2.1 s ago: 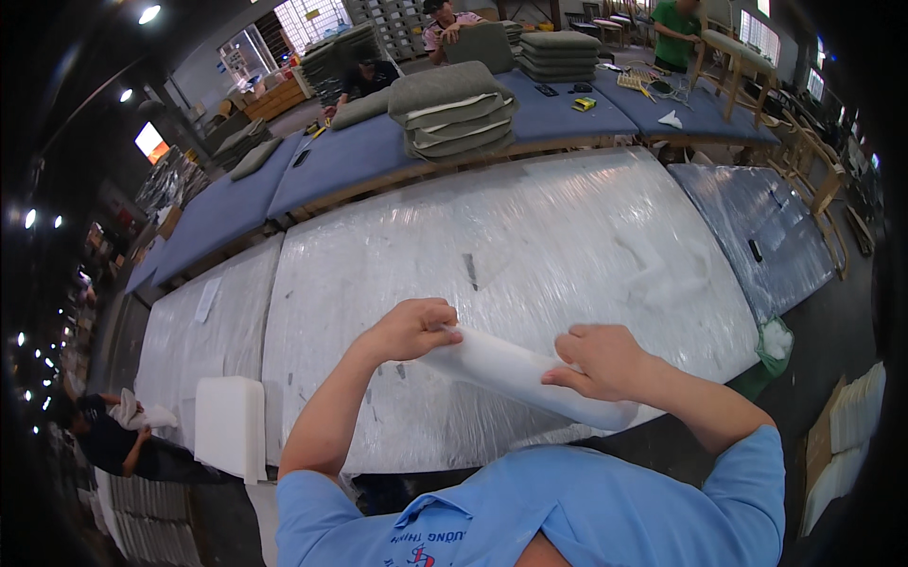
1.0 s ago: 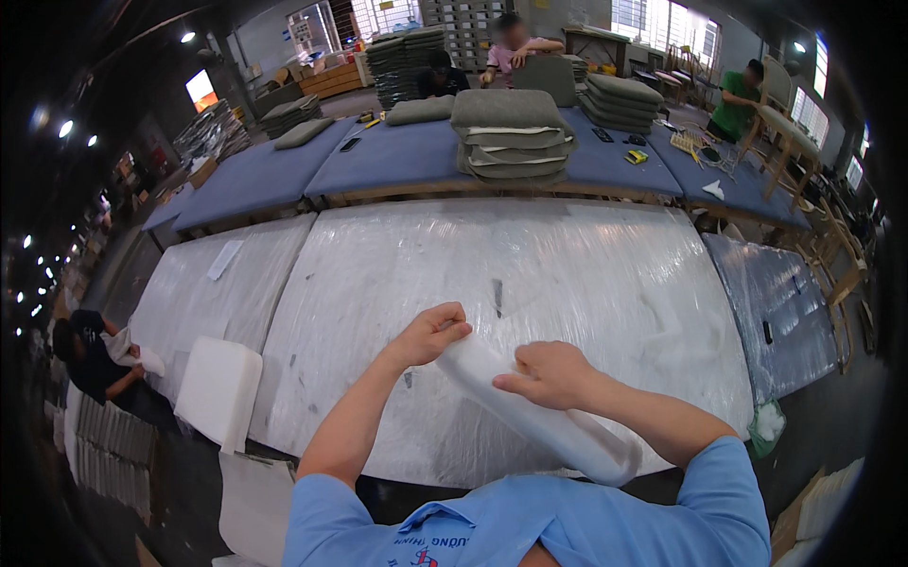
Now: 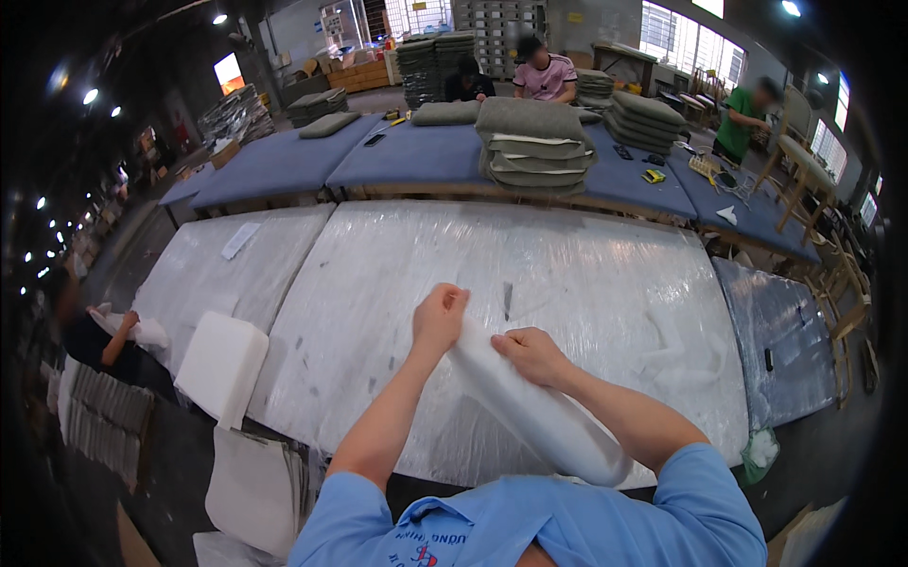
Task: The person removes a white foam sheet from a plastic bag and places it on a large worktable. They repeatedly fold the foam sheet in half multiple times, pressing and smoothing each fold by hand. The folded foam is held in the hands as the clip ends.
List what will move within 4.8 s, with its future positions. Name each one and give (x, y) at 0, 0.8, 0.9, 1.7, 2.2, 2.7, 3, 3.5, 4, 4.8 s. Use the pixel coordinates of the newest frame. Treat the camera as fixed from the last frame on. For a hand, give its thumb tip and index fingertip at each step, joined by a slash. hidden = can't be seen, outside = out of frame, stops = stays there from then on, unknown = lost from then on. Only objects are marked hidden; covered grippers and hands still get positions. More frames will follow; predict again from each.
white padded foam cushion: (533, 405) (544, 411) (545, 408) (554, 400) (555, 401) (563, 398) (559, 395) (559, 397) (563, 402) (553, 405)
left hand: (468, 294)/(466, 297) (527, 342)/(511, 346) (529, 342)/(512, 348) (564, 359)/(538, 368) (583, 360)/(562, 365) (606, 406)/(584, 403) (608, 405)/(584, 405) (618, 423)/(612, 412) (613, 434)/(603, 422) (607, 428)/(594, 425)
right hand: (501, 339)/(508, 360) (535, 389)/(558, 392) (545, 382)/(562, 393) (591, 397)/(610, 393) (597, 401)/(596, 419) (629, 380)/(624, 395) (615, 446)/(634, 444) (622, 419)/(619, 438) (635, 464)/(642, 444) (613, 445)/(624, 447)

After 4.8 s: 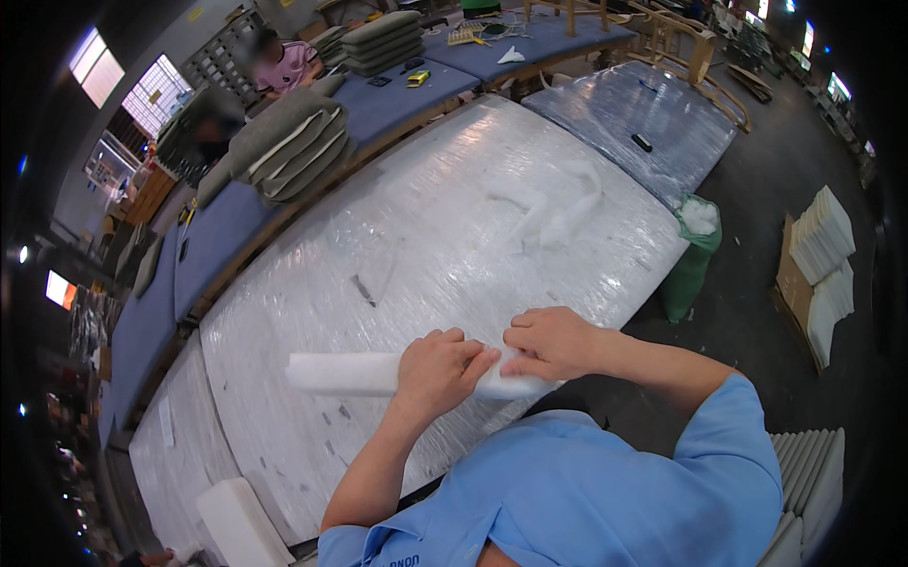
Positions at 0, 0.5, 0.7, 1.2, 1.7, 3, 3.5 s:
white padded foam cushion: (423, 376) (428, 370) (435, 362) (441, 345) (441, 333) (429, 346) (436, 360)
left hand: (491, 354)/(481, 356) (487, 351)/(479, 354) (480, 345)/(475, 341) (530, 356)/(474, 332) (535, 347)/(490, 336) (533, 365)/(495, 359) (521, 377)/(490, 372)
right hand: (509, 364)/(527, 351) (512, 346)/(517, 341) (494, 353)/(508, 348) (494, 331)/(498, 344) (525, 339)/(522, 337) (516, 368)/(511, 367) (440, 344)/(445, 346)

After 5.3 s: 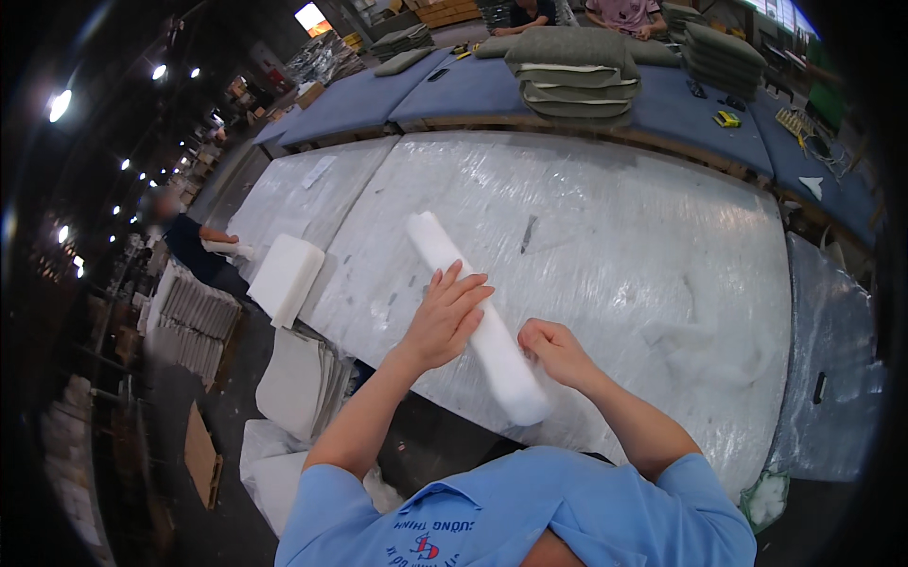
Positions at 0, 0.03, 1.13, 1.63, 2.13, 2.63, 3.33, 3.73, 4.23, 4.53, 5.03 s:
white padded foam cushion: (478, 320) (476, 321) (468, 320) (454, 320) (452, 322) (446, 322) (450, 329) (450, 322) (454, 326) (460, 324) (470, 330)
left hand: (478, 313)/(487, 289) (479, 311)/(488, 290) (477, 303)/(477, 302) (448, 301)/(463, 281) (451, 290)/(459, 286) (426, 281)/(436, 272) (440, 271)/(440, 269) (407, 261)/(418, 234) (417, 253)/(437, 237) (429, 242)/(439, 247) (443, 230)/(450, 243)
right hand: (520, 330)/(524, 349) (520, 332)/(525, 350) (499, 328)/(502, 341) (470, 328)/(492, 349) (450, 302)/(470, 315) (436, 295)/(461, 285) (450, 285)/(461, 297) (449, 284)/(462, 301) (420, 276)/(447, 273) (435, 265)/(449, 280) (428, 252)/(441, 266)

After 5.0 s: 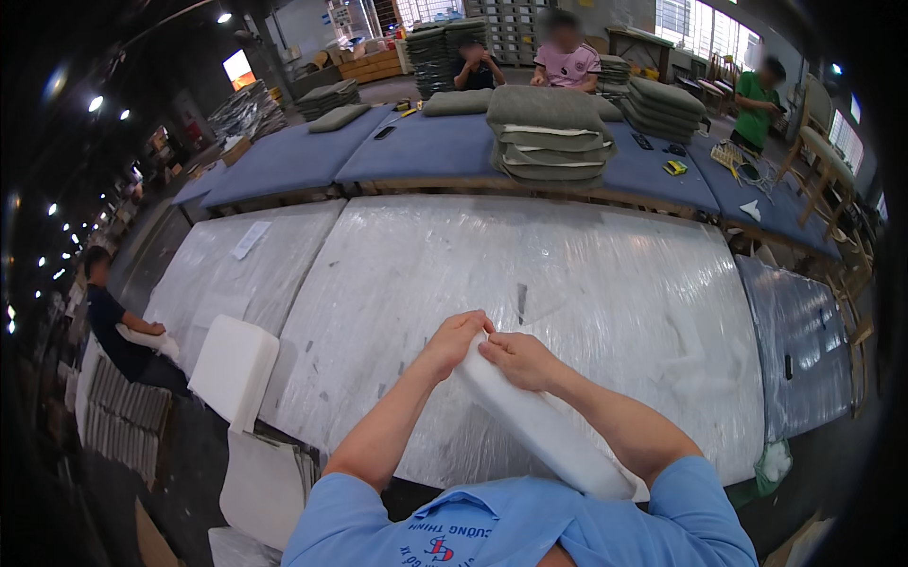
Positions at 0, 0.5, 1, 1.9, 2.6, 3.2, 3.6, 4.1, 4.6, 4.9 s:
white padded foam cushion: (542, 421) (543, 425) (544, 418) (546, 428) (556, 428) (589, 426) (578, 429) (577, 429) (580, 442) (564, 440)
left hand: (482, 316)/(490, 330) (498, 378)/(460, 340) (505, 367)/(460, 324) (517, 380)/(529, 350) (575, 429)/(584, 412) (605, 469)/(630, 441) (612, 467)/(614, 460) (621, 476)/(643, 459) (594, 501)/(626, 474) (586, 508)/(619, 470)
right hand: (482, 346)/(489, 358) (484, 335)/(491, 357) (472, 320)/(472, 336) (551, 378)/(554, 392) (602, 419)/(598, 425) (629, 490)/(635, 469) (622, 474)/(626, 473) (623, 458)/(619, 463) (667, 440)/(656, 445) (613, 447)/(602, 452)

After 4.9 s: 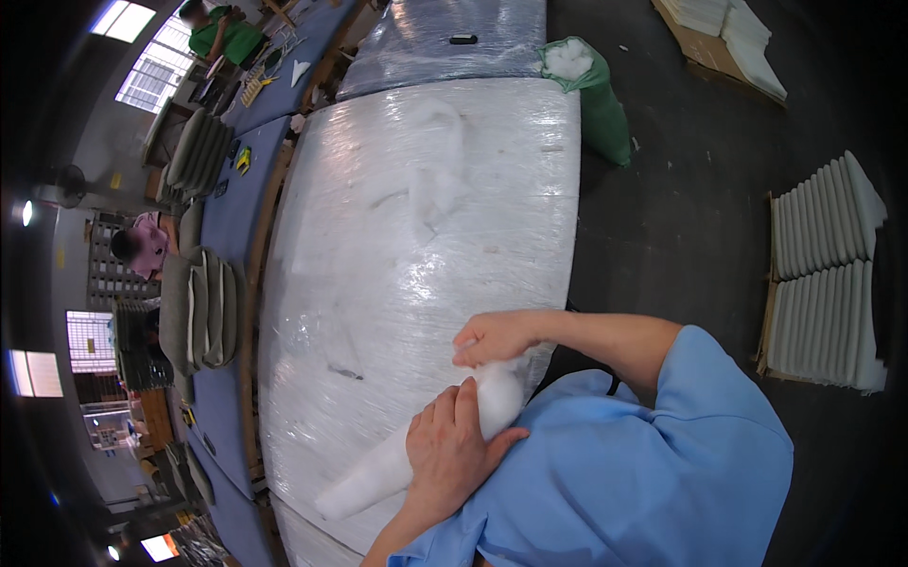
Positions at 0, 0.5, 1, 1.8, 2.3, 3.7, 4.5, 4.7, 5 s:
white padded foam cushion: (423, 442) (397, 403) (466, 395) (468, 447) (488, 426) (499, 423) (499, 408) (497, 402) (493, 398)
left hand: (513, 423)/(471, 383) (339, 465)/(315, 444) (438, 474)/(409, 451) (417, 494)/(387, 492) (439, 483)/(402, 475) (445, 495)/(412, 481) (425, 492)/(399, 475) (418, 489)/(395, 473) (408, 485)/(389, 468)
right hand: (458, 359)/(469, 362) (467, 278)/(472, 276) (432, 357)/(436, 356) (430, 482)/(448, 463) (433, 452)/(442, 444) (458, 423)/(471, 408) (489, 344)/(489, 332) (497, 353)/(498, 346) (515, 253)/(508, 257)

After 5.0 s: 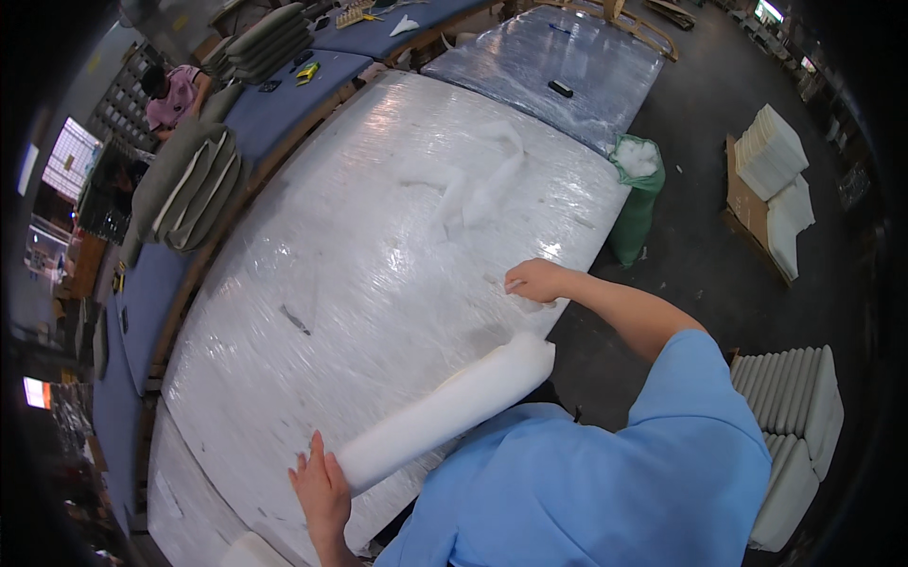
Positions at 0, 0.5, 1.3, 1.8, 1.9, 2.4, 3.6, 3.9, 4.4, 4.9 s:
white padded foam cushion: (443, 412) (452, 388) (433, 359) (405, 405) (407, 403) (370, 464) (386, 476) (396, 465) (393, 455) (393, 464)
left hand: (328, 461)/(313, 437) (471, 408)/(456, 355) (353, 450)/(332, 428) (385, 492)/(345, 466) (388, 493)/(347, 462) (363, 504)/(338, 470) (339, 514)/(340, 478) (346, 479)/(358, 473) (327, 482)/(341, 474) (375, 502)/(350, 496)
right hand: (517, 295)/(507, 295) (550, 292)/(543, 289) (533, 281)/(505, 248) (481, 292)/(461, 283) (484, 265)/(462, 259) (358, 501)/(334, 477) (360, 506)/(357, 487) (352, 496)/(362, 475) (348, 500)/(362, 461) (347, 503)/(371, 468)

